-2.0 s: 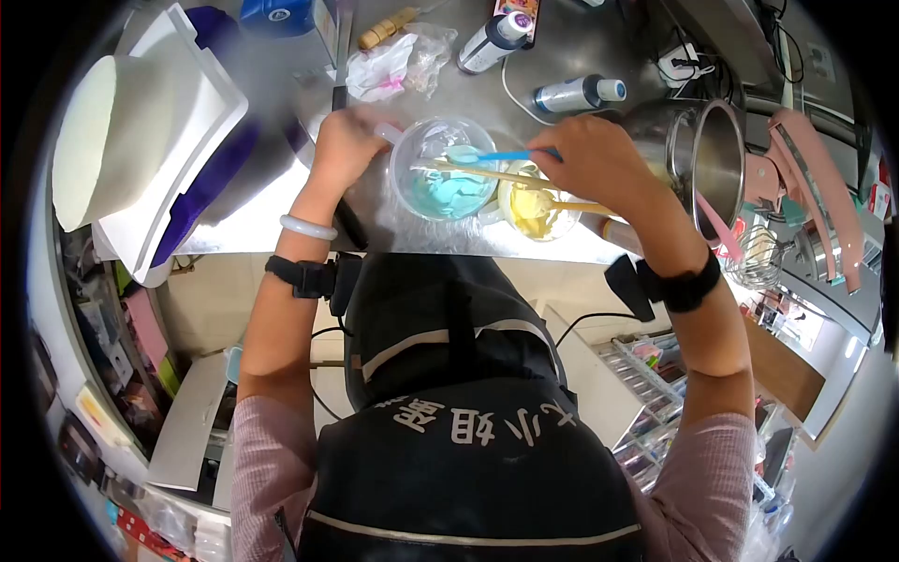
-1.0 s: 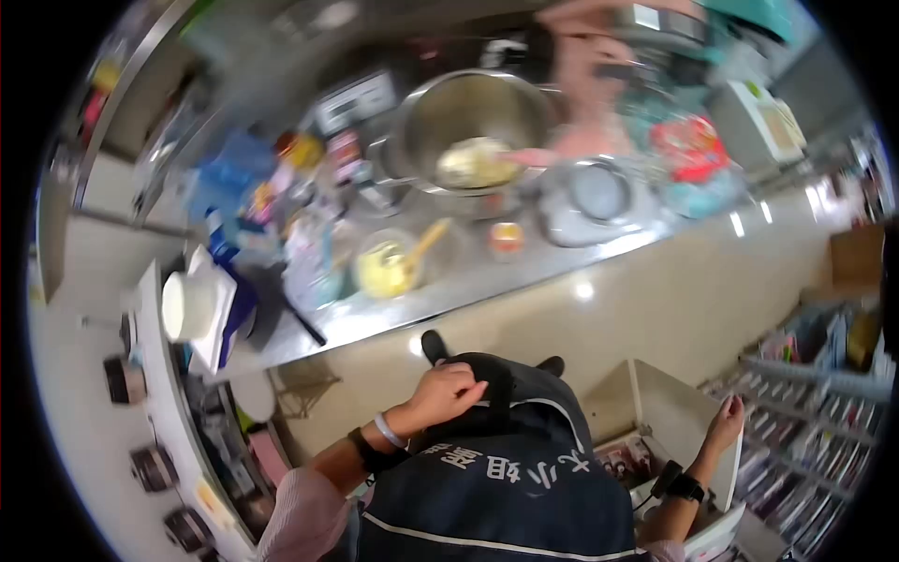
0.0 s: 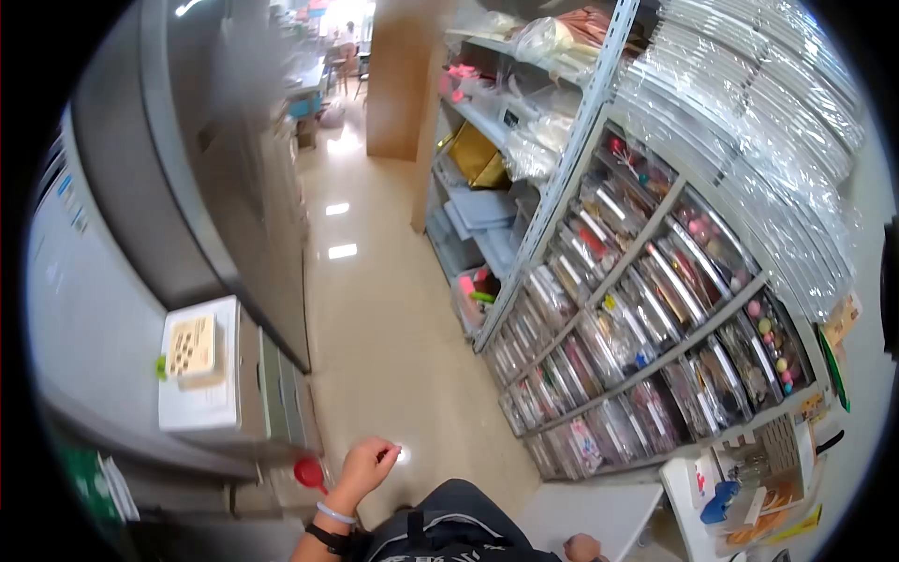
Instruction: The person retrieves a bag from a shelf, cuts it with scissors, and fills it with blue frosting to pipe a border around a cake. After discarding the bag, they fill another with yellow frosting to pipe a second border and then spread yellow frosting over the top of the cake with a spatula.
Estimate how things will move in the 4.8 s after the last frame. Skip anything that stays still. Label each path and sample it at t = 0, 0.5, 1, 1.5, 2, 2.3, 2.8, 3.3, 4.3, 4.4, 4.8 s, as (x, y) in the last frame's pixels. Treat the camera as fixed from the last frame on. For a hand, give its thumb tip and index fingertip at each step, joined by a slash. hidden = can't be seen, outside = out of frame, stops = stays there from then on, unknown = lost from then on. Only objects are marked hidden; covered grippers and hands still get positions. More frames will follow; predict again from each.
clear piping bag with red print: hidden hidden hidden hidden hidden (524, 89) (526, 94) (527, 91) (448, 404) (478, 443) outside
left hand: (398, 448)/(394, 449) (394, 245)/(390, 248) (442, 126)/(444, 123) (506, 92)/(510, 92) (503, 87)/(508, 86) (505, 85)/(512, 82) (473, 65)/(477, 58) (456, 52)/(458, 54) (463, 400)/(464, 406) (488, 448)/(485, 457) outside
right hand: (560, 543)/(563, 543) (462, 134)/(451, 125) (495, 77)/(497, 81) (567, 102)/(576, 92) (518, 96)/(522, 100) (519, 93)/(523, 95) (523, 95)/(526, 97) (519, 89)/(524, 93) (420, 408)/(426, 415) (435, 457)/(438, 462) outside

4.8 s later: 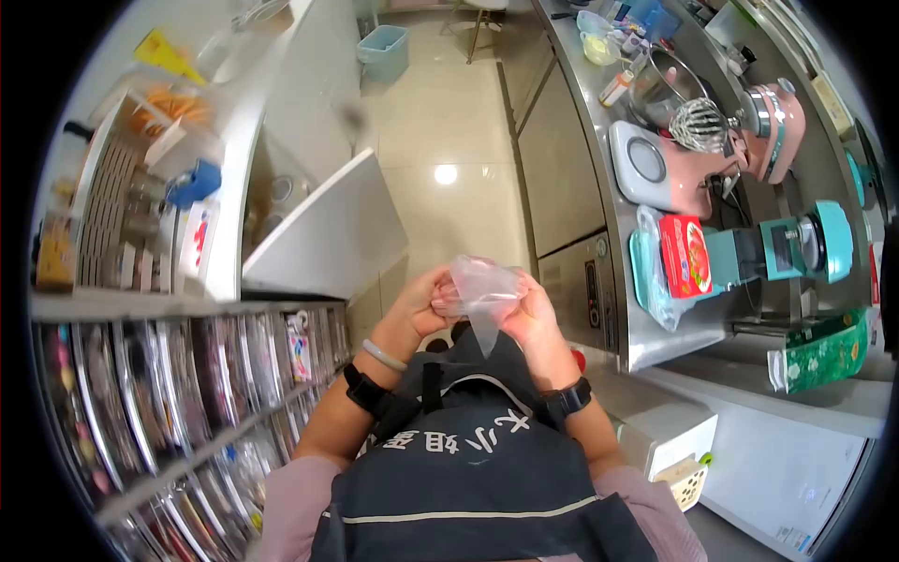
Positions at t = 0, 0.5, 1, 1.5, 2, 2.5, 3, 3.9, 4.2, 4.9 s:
clear piping bag with red print: (483, 295) (462, 75) (503, 20) outside outside outside (593, 8) outside outside (580, 3)
white spatula with pale wooden handle: hidden hidden (601, 27) (601, 27) (601, 27) (603, 22) (605, 24) (588, 28) (586, 12) (597, 23)
left hand: (441, 265)/(443, 272) (441, 79)/(441, 64) (507, 13)/(508, 18) outside outside (581, 3)/(586, 9) (596, 12)/(607, 17) (585, 1)/(590, 11) outside/(595, 5) (580, 9)/(591, 10)
right hand: (511, 267)/(499, 263) (485, 83)/(480, 78) (527, 16)/(522, 16) outside outside (609, 21)/(611, 24) (609, 21)/(609, 22) (594, 24)/(588, 22) (596, 7)/(594, 10) (604, 18)/(606, 21)

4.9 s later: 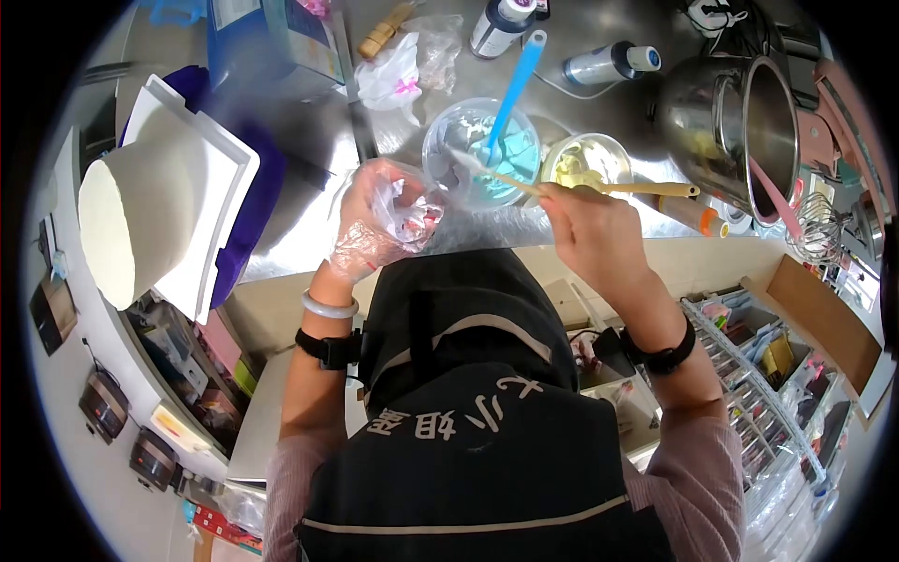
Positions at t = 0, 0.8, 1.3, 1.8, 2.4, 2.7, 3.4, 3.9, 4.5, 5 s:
clear piping bag with red print: (389, 218) (380, 217) (359, 226) (363, 288) (376, 287) (367, 362) (304, 490) (296, 469) (340, 497) (480, 475)
white spatula with pale wooden handle: (511, 183) (471, 245) (487, 196) (492, 208) (497, 222) (499, 228) stops
left hand: (432, 221)/(403, 173) (437, 230)/(405, 168) (401, 224)/(366, 183) (384, 310)/(353, 193) (290, 311)/(273, 248) (391, 409)/(340, 371) (317, 546)/(271, 511) (239, 433)/(242, 434) (292, 420)/(303, 422) (386, 472)/(405, 471)
right hand: (552, 197)/(553, 185) (536, 285)/(527, 258) (522, 243)/(522, 216) (443, 233)/(396, 250) (387, 301)/(351, 279) (358, 390)/(323, 363) (227, 434)/(248, 426) (285, 440)/(271, 423) (705, 307)/(701, 289) (507, 341)/(505, 328)

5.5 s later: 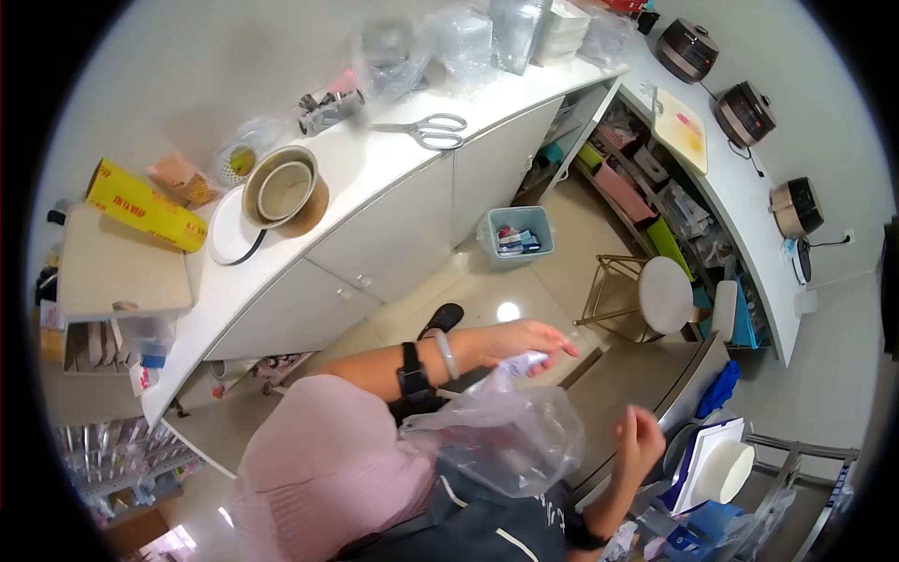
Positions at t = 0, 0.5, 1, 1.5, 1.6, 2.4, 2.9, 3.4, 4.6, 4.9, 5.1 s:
clear piping bag with red print: (503, 429) (331, 238) (372, 183) (524, 181) (536, 188) (507, 211) (372, 195) (572, 236) (669, 520) (675, 508) (677, 506)
silver scissors: (424, 131) (413, 125) (499, 124) (588, 139) (599, 141) (574, 148) (440, 83) (615, 170) hidden hidden hidden
purple mat: (681, 471) (681, 471) (681, 471) (681, 471) (681, 471) (681, 471) (681, 471) (681, 471) (681, 459) (686, 445) (686, 444)
left hand: (564, 338)/(570, 355) (411, 162)/(427, 171) (441, 123)/(453, 133) (557, 137)/(566, 138) (565, 142)/(573, 143) (542, 149)/(548, 160) (463, 161)/(466, 166) (634, 285)/(634, 295) (704, 445)/(697, 447) (710, 434)/(704, 435) (711, 433)/(704, 434)
right hand: (629, 407)/(626, 408) (444, 125)/(439, 111) (506, 163)/(508, 123) (605, 193)/(594, 142) (614, 196)/(602, 146) (581, 197)/(582, 166) (431, 122)/(430, 102) (615, 298)/(624, 257) (677, 530)/(683, 505) (683, 515)/(688, 493) (682, 512)/(691, 489)

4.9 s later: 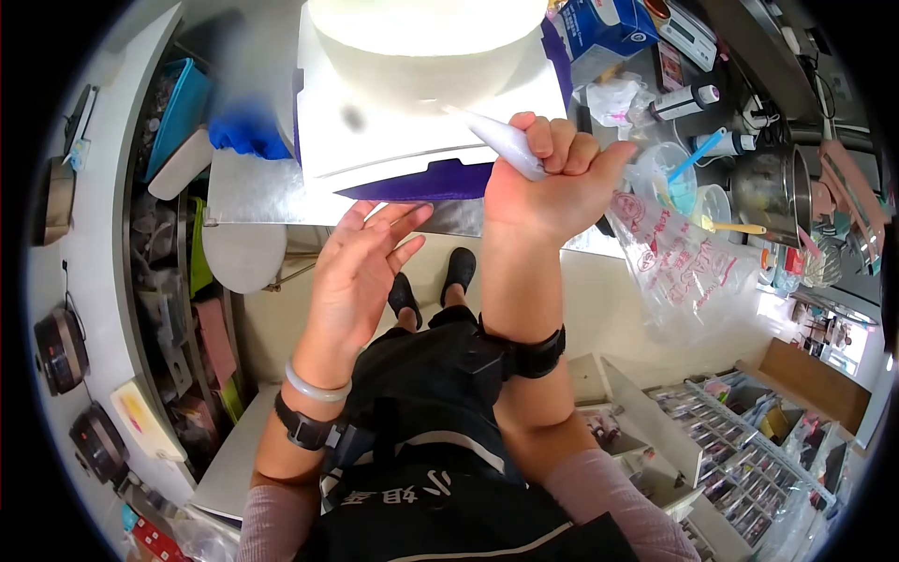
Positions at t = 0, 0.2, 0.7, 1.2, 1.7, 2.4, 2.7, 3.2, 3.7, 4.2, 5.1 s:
clear piping bag with red print: (643, 228) (637, 224) (645, 227) (665, 228) (663, 214) (660, 194) (658, 186) (666, 187) (671, 186) (676, 193) (681, 180)
white frosted cake on square white board: (427, 49) (427, 51) (426, 56) (424, 58) (424, 63) (421, 62) (426, 62) (432, 64) (435, 65) (438, 68) (420, 73)
purple mat: (428, 183) (424, 183) (422, 184) (379, 187) (456, 189) (344, 180) (454, 183) (364, 184) (407, 172) (456, 189) (361, 191)
round metal cake turntable: hidden hidden hidden hidden hidden hidden hidden (512, 166) (409, 196) (286, 139) hidden
left hand: (383, 215)/(390, 198) (377, 212)/(387, 196) (360, 211)/(379, 194) (292, 189)/(321, 163) (291, 184)/(342, 181) (289, 168)/(346, 166) (268, 170)/(314, 151) (290, 156)/(342, 159) (284, 157)/(338, 146) (314, 178)/(375, 164) (268, 178)/(318, 156)
right hand: (638, 148)/(579, 169) (627, 148)/(565, 169) (633, 140)/(577, 167) (653, 144)/(596, 169) (647, 132)/(586, 166) (646, 116)/(584, 151) (644, 111)/(584, 145) (653, 114)/(592, 146) (657, 108)/(604, 143) (670, 120)/(609, 151) (663, 102)/(591, 135)

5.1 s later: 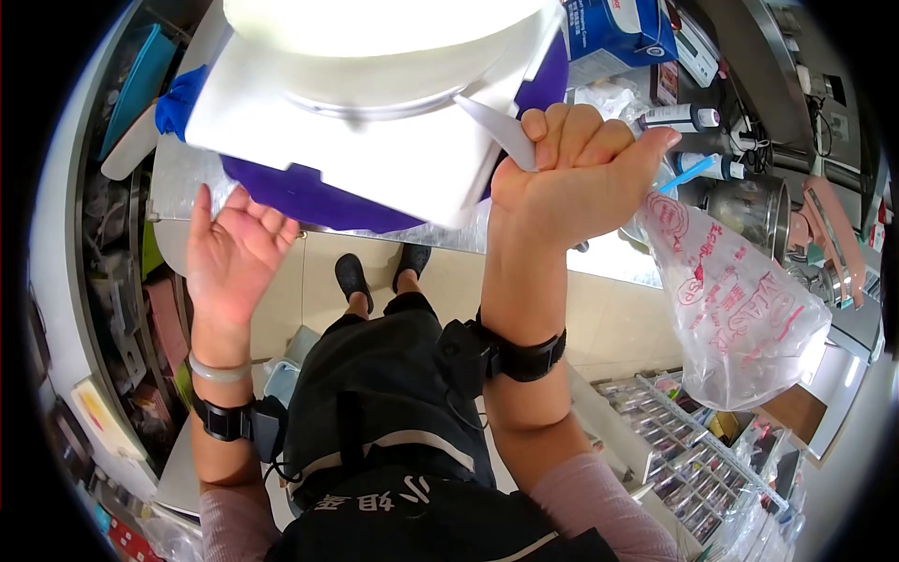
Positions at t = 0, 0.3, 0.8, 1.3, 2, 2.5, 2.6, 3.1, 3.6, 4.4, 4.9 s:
clear piping bag with red print: (688, 246) (672, 263) (638, 243) (686, 226) (646, 252) (656, 249) (665, 250) (663, 247) (657, 240) (681, 234) (657, 228)
white frosted cake on square white board: (391, 56) (395, 48) (399, 51) (404, 50) (415, 59) (409, 66) (407, 67) (392, 59) (397, 53) (410, 51) (410, 48)
purple mat: (309, 197) (438, 186) (270, 188) (285, 180) (425, 198) (333, 205) (296, 196) (315, 201) (271, 186) (400, 174) (374, 175)
round metal cake turntable: hidden hidden hidden (466, 190) (236, 155) hidden hidden hidden hidden (387, 204) (359, 204)
left hand: (204, 183)/(259, 158) (207, 185)/(272, 173) (233, 194)/(296, 195) (237, 182)/(303, 177) (219, 186)/(291, 182) (168, 189)/(214, 159) (181, 184)/(229, 152) (216, 197)/(282, 190) (177, 190)/(249, 170) (192, 202)/(256, 182) (200, 206)/(273, 180)
right hand: (686, 146)/(594, 172) (712, 189)/(656, 209) (655, 156)/(517, 172) (700, 136)/(589, 159) (676, 172)/(569, 196) (672, 150)/(557, 183) (672, 137)/(569, 184) (677, 146)/(575, 169) (661, 115)/(539, 160) (694, 128)/(588, 149) (658, 112)/(525, 145)

